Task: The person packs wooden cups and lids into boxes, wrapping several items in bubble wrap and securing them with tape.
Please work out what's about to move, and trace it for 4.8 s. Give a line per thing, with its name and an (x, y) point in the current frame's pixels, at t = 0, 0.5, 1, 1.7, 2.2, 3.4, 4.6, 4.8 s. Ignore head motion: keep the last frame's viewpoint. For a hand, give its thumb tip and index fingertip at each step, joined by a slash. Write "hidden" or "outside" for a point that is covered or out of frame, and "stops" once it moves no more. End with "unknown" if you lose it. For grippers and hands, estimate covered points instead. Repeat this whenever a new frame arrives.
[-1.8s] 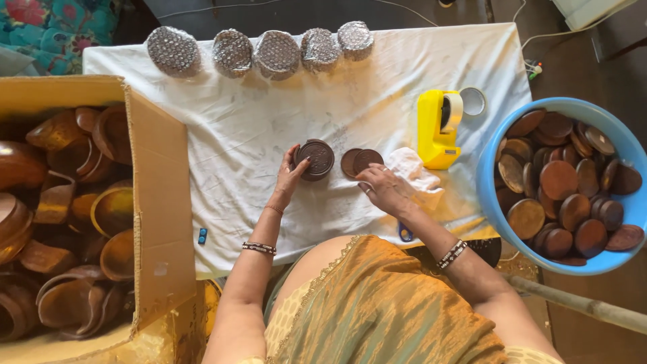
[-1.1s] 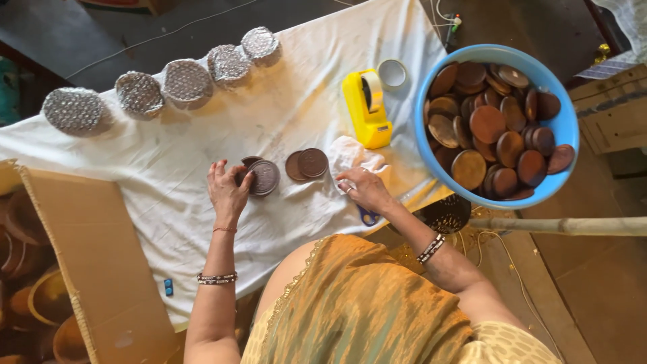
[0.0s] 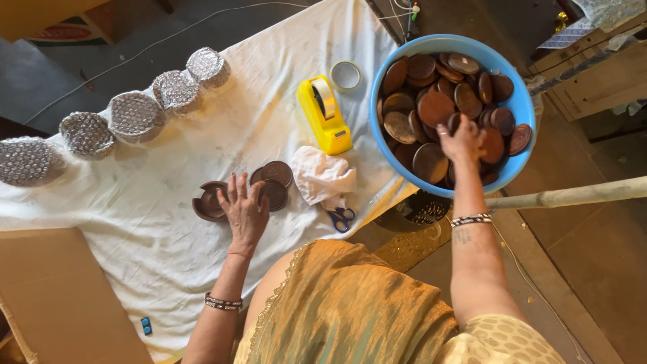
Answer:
round wooden coaster holder: (211, 201) (224, 197) (227, 197) (223, 201) (221, 204) (227, 202) (233, 202) (234, 200)
dark carved wooden coaster: hidden hidden hidden hidden hidden (490, 157) (470, 123) (370, 137)
rimmed carved wooden coaster: hidden hidden hidden hidden hidden hidden (489, 118) (383, 132)
reddish wooden coaster: (436, 109) (396, 76) (407, 68) stops
left hand: (265, 196)/(261, 183) (246, 197)/(222, 174) (248, 196)/(227, 174) (244, 200)/(224, 178) (241, 203)/(222, 183) (251, 201)/(229, 180) (223, 196)/(209, 184) (212, 200)/(206, 188)
right hand: (438, 128)/(464, 115) (412, 109)/(420, 98) (444, 126)/(470, 110) (486, 111)/(509, 94) (482, 124)/(509, 118) (476, 146)/(504, 136) (473, 118)/(493, 100) (367, 137)/(373, 116)

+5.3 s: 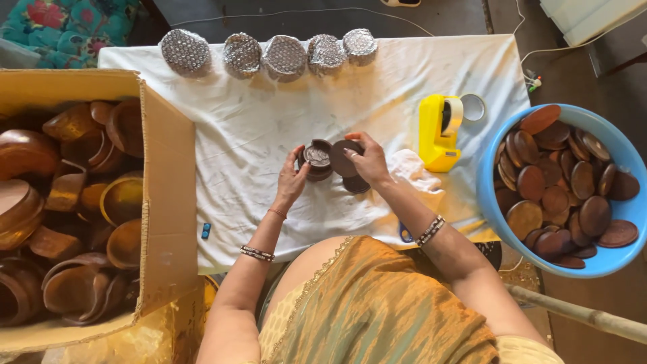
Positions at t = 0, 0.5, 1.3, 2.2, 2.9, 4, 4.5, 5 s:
dark wooden coaster: (356, 181) (356, 181) hidden (360, 185) (365, 180) (351, 158) (510, 144) (561, 196)
carved brown wooden coaster: (377, 164) (377, 164) (377, 164) (377, 164) (370, 162) (357, 163) (504, 146) (561, 197)
rimmed carved wooden coaster: (346, 158) (363, 167) (330, 153) (358, 162) stops
left hand: (307, 162)/(300, 144) (319, 164)/(310, 144) (315, 160)/(308, 144) (297, 183)/(289, 165) (296, 185)/(291, 169) stops
right hand: (345, 151)/(346, 137) (369, 156)/(369, 147) (342, 177)/(331, 168) (356, 189)/(357, 168) (365, 188)/(367, 160) (349, 164)/(360, 146) (502, 147)/(519, 140) (557, 196)/(593, 195)

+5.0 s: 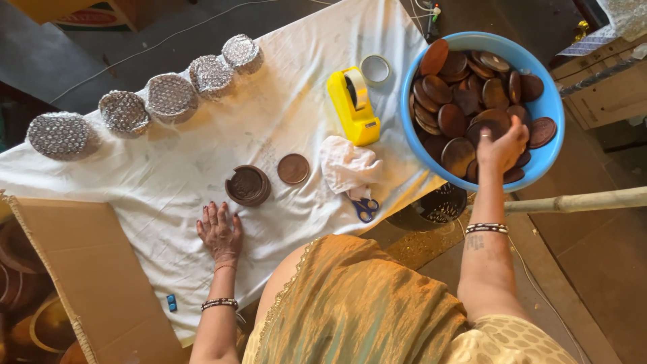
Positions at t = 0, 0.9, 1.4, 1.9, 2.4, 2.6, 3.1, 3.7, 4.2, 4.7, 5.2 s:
few dark wooden coasters: hidden hidden hidden (463, 95) (465, 107) (461, 106) (428, 104) (235, 180) (221, 188) stops
left hand: (235, 216)/(223, 203) (237, 216)/(224, 203) (236, 216)/(224, 204) (236, 216)/(224, 203) (236, 215)/(224, 203) (236, 215)/(224, 203) (235, 209)/(224, 197) (239, 206)/(227, 194) (239, 205)/(227, 193) (239, 205)/(227, 193) (268, 182)/(237, 152)
right hand: (486, 130)/(517, 118) (504, 113)/(512, 114) (430, 156)/(441, 117) (460, 96)/(477, 76) (474, 105)/(483, 96) (458, 111)/(472, 92) (435, 101)/(447, 95) (269, 164)/(264, 157) (261, 189)/(246, 177) (263, 197)/(250, 180) (314, 206)/(306, 190)

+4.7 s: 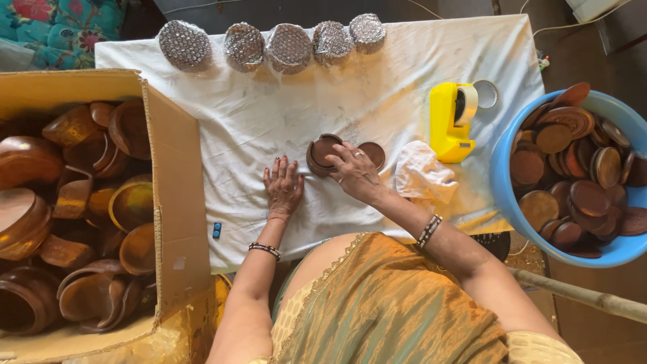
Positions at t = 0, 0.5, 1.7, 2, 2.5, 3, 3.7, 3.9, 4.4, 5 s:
round wooden coaster holder: (325, 156) (325, 152) (292, 150) (285, 155) (293, 158) stops
few dark wooden coasters: (327, 151) (328, 150) (295, 149) (287, 154) (294, 155) stops
clear plastic wrap sheet: hidden hidden hidden hidden outside outside outside outside (134, 288) (289, 248)
left hand: (301, 176)/(294, 162) (343, 164)/(329, 126) (312, 156)/(294, 126) (304, 159)/(282, 134) (272, 218)/(251, 207) (274, 234)/(262, 222) (108, 356)/(86, 363) outside (158, 302)/(149, 285) (300, 250)/(309, 216)
right hand: (333, 176)/(329, 156) (371, 203)/(369, 185) (368, 204)/(365, 185) (368, 205)/(364, 185) (365, 202)/(360, 184) (370, 197)/(366, 183) (355, 192)/(354, 175) (353, 193)/(350, 178) (309, 218)/(304, 200) (318, 246)/(323, 199)

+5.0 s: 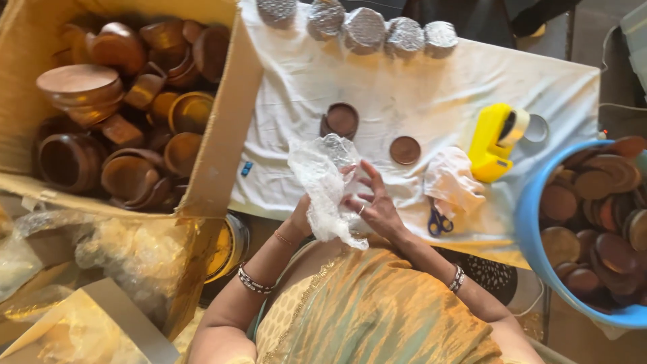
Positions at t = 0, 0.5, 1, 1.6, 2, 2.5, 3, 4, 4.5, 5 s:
clear plastic wrap sheet: (326, 185) (401, 177) (416, 177) (420, 159) (376, 137) (371, 139) (372, 133) (386, 146) (395, 139) (411, 141)
left hand: (333, 194)/(348, 171) (367, 156)/(385, 157) (404, 182)/(383, 146) (361, 153)/(367, 131) (370, 143)/(374, 118) (371, 133)/(377, 110) (373, 125)/(378, 99) (375, 141)/(384, 130) (374, 118)/(374, 113) (388, 133)/(394, 115)
right hand: (347, 200)/(365, 160) (433, 174)/(430, 174) (439, 175)/(434, 175) (482, 156)/(481, 150) (394, 175)/(404, 153) (371, 179)/(379, 155) (370, 176)/(376, 157) (417, 153)/(410, 141) (430, 138)/(428, 129) (455, 141)/(452, 135)

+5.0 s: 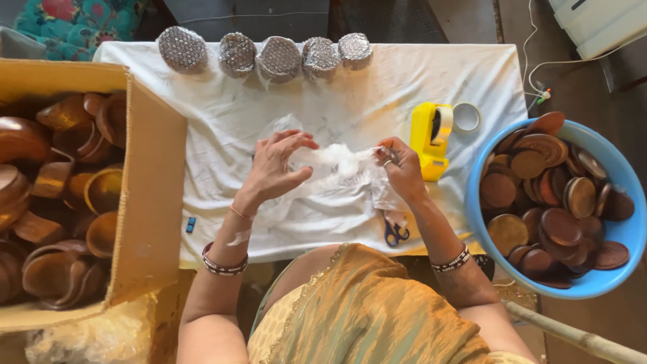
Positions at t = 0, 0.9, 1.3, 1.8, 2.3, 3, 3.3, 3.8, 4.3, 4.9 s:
clear plastic wrap sheet: (334, 170) (312, 172) (280, 170) (266, 166) (256, 145) (262, 156) (265, 148) (276, 151) (268, 152) (278, 164)
left hand: (308, 168)/(310, 148) (280, 132)/(276, 139) (266, 136)/(264, 143) (275, 157)/(268, 156) (277, 164)/(271, 152) (280, 161)/(275, 158) (275, 159)/(271, 157) (271, 162)/(269, 162) (283, 165)/(272, 163) (279, 159)/(273, 170)
right hand: (383, 155)/(378, 151) (361, 176)/(354, 158) (307, 169)/(317, 138) (287, 175)/(298, 174) (295, 166)/(299, 162) (286, 164)/(290, 160) (283, 161)/(288, 158) (316, 145)/(313, 149) (295, 166)/(299, 158) (309, 166)/(305, 158)

